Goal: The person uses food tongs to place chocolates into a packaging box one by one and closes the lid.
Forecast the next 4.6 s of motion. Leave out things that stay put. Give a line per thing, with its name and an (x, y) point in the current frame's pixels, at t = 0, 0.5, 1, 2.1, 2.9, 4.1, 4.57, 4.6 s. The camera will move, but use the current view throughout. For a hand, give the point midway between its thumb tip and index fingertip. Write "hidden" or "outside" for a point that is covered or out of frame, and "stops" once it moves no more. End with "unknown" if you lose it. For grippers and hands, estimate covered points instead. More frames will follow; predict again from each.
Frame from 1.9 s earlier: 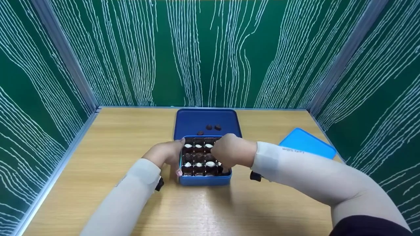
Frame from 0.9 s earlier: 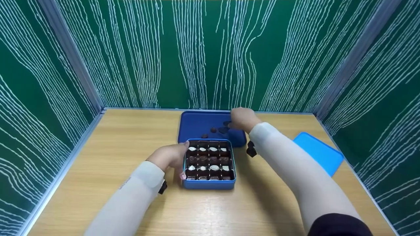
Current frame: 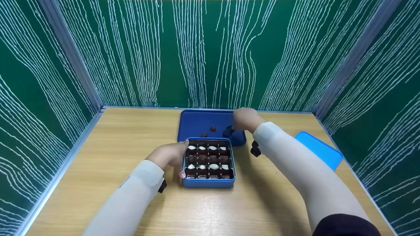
metal food tongs: (230, 130) (232, 131) (234, 134) (234, 133) (235, 126) (217, 171) stops
right hand: (244, 125) (246, 125) (247, 130) (248, 128) (248, 123) (229, 166) stops

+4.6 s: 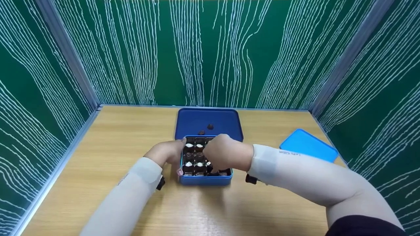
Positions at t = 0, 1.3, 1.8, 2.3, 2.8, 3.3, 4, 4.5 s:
metal food tongs: (214, 168) (224, 125) (216, 124) (226, 128) (228, 128) (227, 124) (205, 163) (198, 168)
brown chocolate piece: (211, 127) (211, 127) (210, 126) (223, 132) (224, 132) (224, 126) (198, 171) hidden
right hand: (226, 165) (238, 126) (229, 122) (239, 124) (239, 124) (240, 120) (218, 160) (212, 165)

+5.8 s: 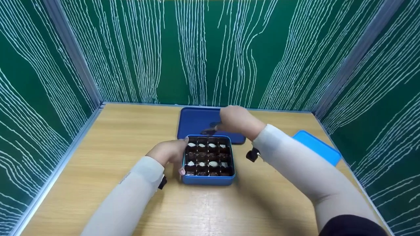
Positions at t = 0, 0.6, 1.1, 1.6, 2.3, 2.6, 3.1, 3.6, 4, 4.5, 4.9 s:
metal food tongs: (213, 128) (212, 127) (230, 126) (231, 128) (229, 126) (219, 128) (196, 163) (195, 165) (193, 166) (195, 166) (200, 157)
brown chocolate piece: (204, 132) (206, 131) (226, 129) (227, 131) (224, 129) (212, 133) (188, 168) (189, 170) stops
right hand: (229, 128) (225, 127) (243, 123) (243, 125) (242, 123) (233, 129) (214, 159) (209, 160) (203, 163) (204, 159) (215, 153)

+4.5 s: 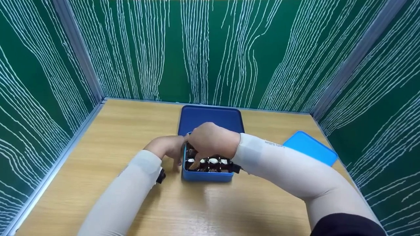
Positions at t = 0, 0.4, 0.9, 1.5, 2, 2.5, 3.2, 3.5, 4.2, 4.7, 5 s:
metal food tongs: (196, 161) (203, 151) (217, 147) (260, 121) (263, 125) (266, 127) (270, 129) stops
light blue box lid: (310, 150) (310, 150) (310, 150) (310, 150) (310, 150) (310, 150) (313, 149) (314, 149) (297, 125) (251, 123) (242, 126)
left hand: (196, 152) (195, 147) (194, 143) (195, 142) (198, 145) (197, 145) (197, 145) (198, 145) (217, 132) (227, 124) (218, 124)
right hand: (205, 155) (216, 149) (228, 147) (264, 125) (269, 130) (272, 133) (293, 153) (294, 153) (285, 134) (239, 145) (234, 146)

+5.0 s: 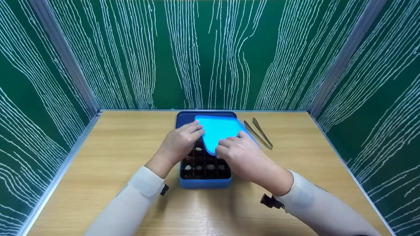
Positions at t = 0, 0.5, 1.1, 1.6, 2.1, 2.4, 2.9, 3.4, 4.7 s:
light blue box lid: (226, 135) (217, 126) (211, 122) (207, 147) (206, 155) stops
left hand: (210, 130) (198, 123) (194, 118) (193, 143) (193, 150) (192, 151) (192, 152) (192, 152) (196, 157)
right hand: (227, 152) (241, 123) (245, 116) (236, 139) (235, 149) (234, 150) (234, 150) (234, 151) (229, 159)

